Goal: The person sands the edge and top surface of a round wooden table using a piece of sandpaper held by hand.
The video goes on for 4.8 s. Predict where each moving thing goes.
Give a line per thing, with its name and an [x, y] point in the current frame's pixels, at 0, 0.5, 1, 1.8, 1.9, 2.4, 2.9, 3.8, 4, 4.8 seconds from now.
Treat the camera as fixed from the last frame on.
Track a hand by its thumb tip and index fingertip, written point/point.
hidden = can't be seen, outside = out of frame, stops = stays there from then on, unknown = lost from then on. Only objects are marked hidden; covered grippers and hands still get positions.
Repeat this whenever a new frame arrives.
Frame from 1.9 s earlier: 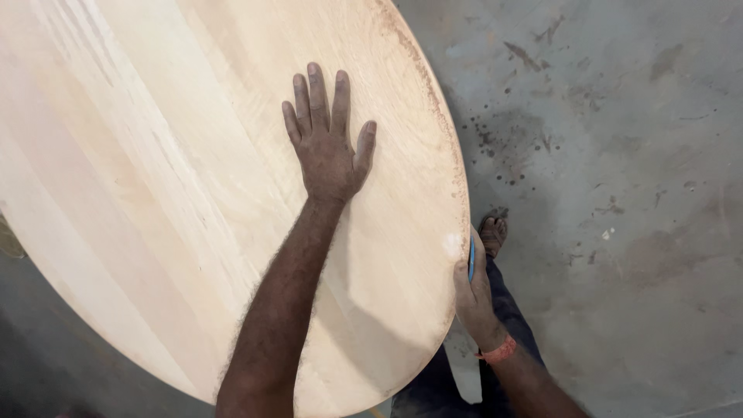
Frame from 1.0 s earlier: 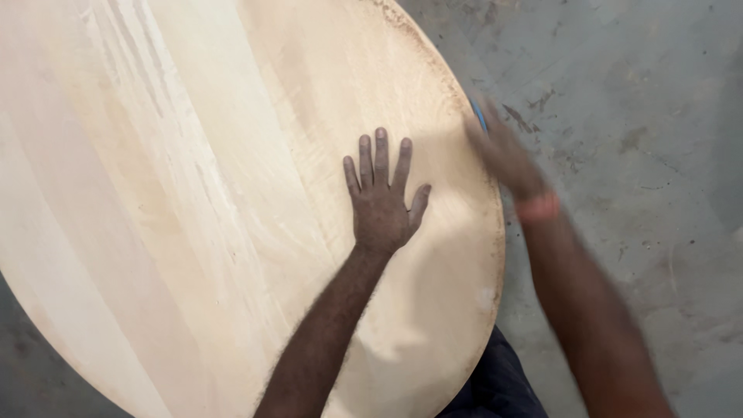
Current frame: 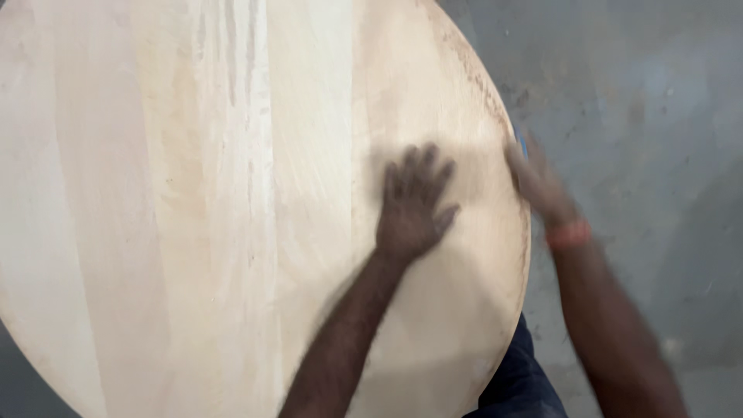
blue sandpaper disc with pale printed back: [522, 146] [480, 41] [501, 119] [429, 16] outside [490, 87] [521, 140] outside outside [568, 83]
left hand: [459, 212]/[454, 162] [443, 97]/[419, 45] [439, 97]/[413, 50] [442, 98]/[420, 50] [443, 95]/[420, 46] [439, 101]/[417, 52] [443, 97]/[420, 45] [474, 54]/[421, 34] [600, 39]/[540, 27] [500, 152]/[520, 117]
right hand: [504, 140]/[514, 121] [471, 40]/[457, 21] [484, 135]/[505, 79] [419, 25]/outside outside [476, 99]/[489, 55] [502, 143]/[514, 105] outside outside [626, 35]/[562, 17]

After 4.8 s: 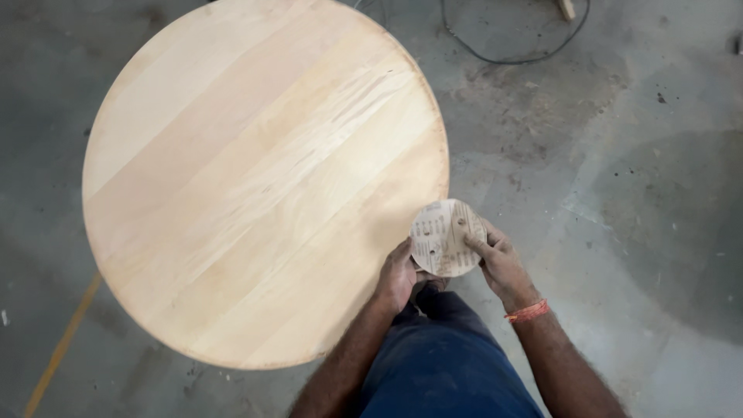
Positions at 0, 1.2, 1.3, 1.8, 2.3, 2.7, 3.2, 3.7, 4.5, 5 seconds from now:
blue sandpaper disc with pale printed back: [447, 238] [460, 213] [461, 210] [471, 203] [480, 208] [481, 204] [483, 203] [487, 201] [493, 200] [492, 196]
left hand: [407, 239]/[429, 238] [444, 243]/[447, 238] [446, 242]/[449, 237] [454, 232]/[454, 230] [466, 230]/[458, 222] [462, 225]/[461, 225] [464, 223]/[462, 224] [466, 224]/[459, 224] [469, 226]/[464, 225] [474, 225]/[467, 223]
right hand: [468, 236]/[462, 216] [478, 201]/[466, 190] [479, 198]/[467, 188] [490, 191]/[478, 181] [496, 190]/[489, 186] [500, 186]/[492, 183] [506, 181]/[495, 181] [512, 180]/[499, 179] [518, 180]/[504, 178] [514, 172]/[501, 168]

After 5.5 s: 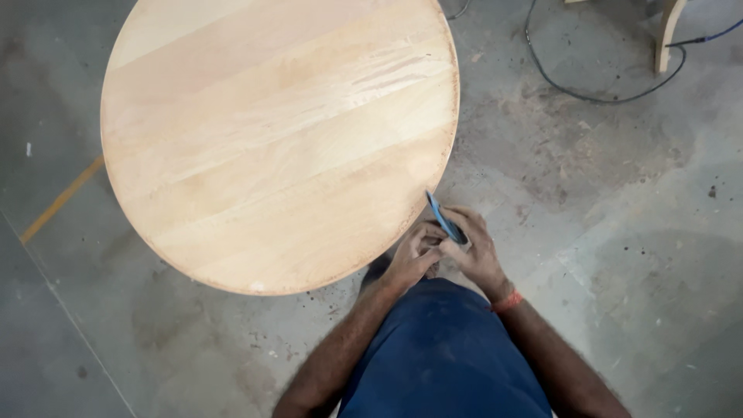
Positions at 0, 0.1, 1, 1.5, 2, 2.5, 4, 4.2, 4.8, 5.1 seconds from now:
blue sandpaper disc with pale printed back: [443, 218] [441, 224] [426, 209] [434, 185] [435, 183] [432, 185] [460, 104] [440, 191] [441, 183] [465, 84]
left hand: [443, 250]/[440, 238] [433, 247]/[440, 240] [434, 110]/[438, 85] [432, 104]/[435, 80] stops
right hand: [440, 244]/[443, 212] [433, 253]/[441, 214] [416, 214]/[438, 198] [424, 184]/[446, 169] [427, 179]/[448, 162] [431, 166]/[452, 151] [458, 110]/[471, 98] [438, 175]/[446, 168] [449, 171]/[445, 163] [468, 84]/[458, 79]

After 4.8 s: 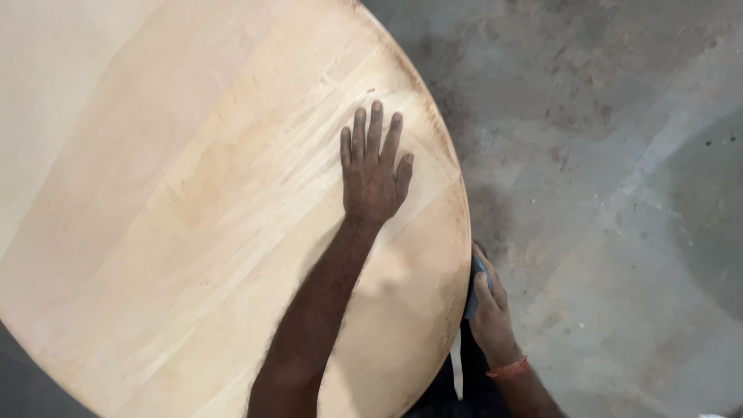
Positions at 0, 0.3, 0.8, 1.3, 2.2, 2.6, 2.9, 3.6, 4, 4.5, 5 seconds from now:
blue sandpaper disc with pale printed back: [475, 287] [447, 107] [391, 15] [431, 64] outside outside [396, 23] outside outside outside outside
left hand: [410, 156]/[396, 114] [409, 151]/[394, 110] [407, 142]/[388, 105] [410, 150]/[391, 113] [411, 155]/[389, 111] [410, 145]/[389, 103] [354, 111]/[334, 79] unknown
right hand: [481, 267]/[465, 241] [453, 110]/[431, 98] [404, 25]/[383, 23] [436, 53]/[413, 48] outside outside [386, 2]/[369, 1] outside outside outside outside

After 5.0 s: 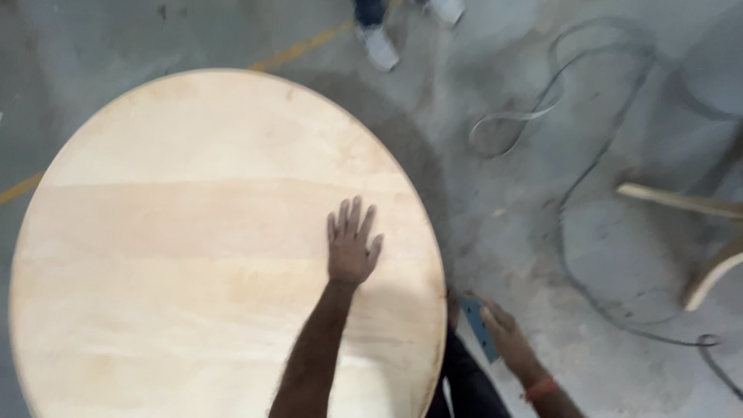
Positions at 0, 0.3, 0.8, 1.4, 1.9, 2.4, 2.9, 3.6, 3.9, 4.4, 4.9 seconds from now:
blue sandpaper disc with pale printed back: [478, 327] [538, 359] outside [508, 388] [549, 355] [535, 368] [541, 313] [521, 308] [538, 304] [539, 297] [494, 299]
left hand: [380, 237]/[370, 207] [467, 296]/[459, 259] [455, 392]/[446, 359] [443, 389]/[429, 357] [506, 336]/[506, 325] [489, 369]/[457, 353] [450, 328]/[442, 319] [457, 289]/[447, 267] [456, 321]/[445, 305] [464, 348]/[455, 329] [409, 273]/[393, 242]
right hand: [484, 311]/[469, 297] [539, 353]/[531, 334] outside/[588, 405] [505, 378]/[503, 355] [551, 356]/[531, 318] [536, 368]/[507, 346] [542, 309]/[527, 294] [522, 304]/[516, 293] [540, 294]/[528, 289] [544, 287]/[533, 279] [484, 284]/[485, 283]

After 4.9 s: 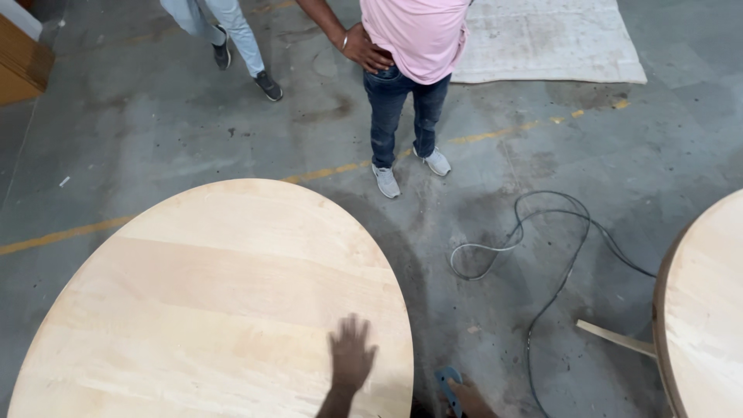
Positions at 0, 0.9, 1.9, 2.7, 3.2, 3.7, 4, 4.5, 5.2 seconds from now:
blue sandpaper disc with pale printed back: [450, 385] [437, 373] [428, 378] [394, 292] [343, 224] [341, 221] [387, 260] [359, 225] [392, 261]
left hand: [383, 351]/[374, 323] [358, 333]/[351, 313] [348, 309]/[338, 290] [337, 271]/[317, 257] stops
right hand: [442, 369]/[445, 372] [427, 339]/[433, 340] [424, 351]/[415, 357] [393, 293]/[394, 289] [342, 225]/[340, 223] [341, 223]/[338, 222] [382, 262]/[381, 254] [359, 228]/[354, 224] [387, 251]/[383, 258]

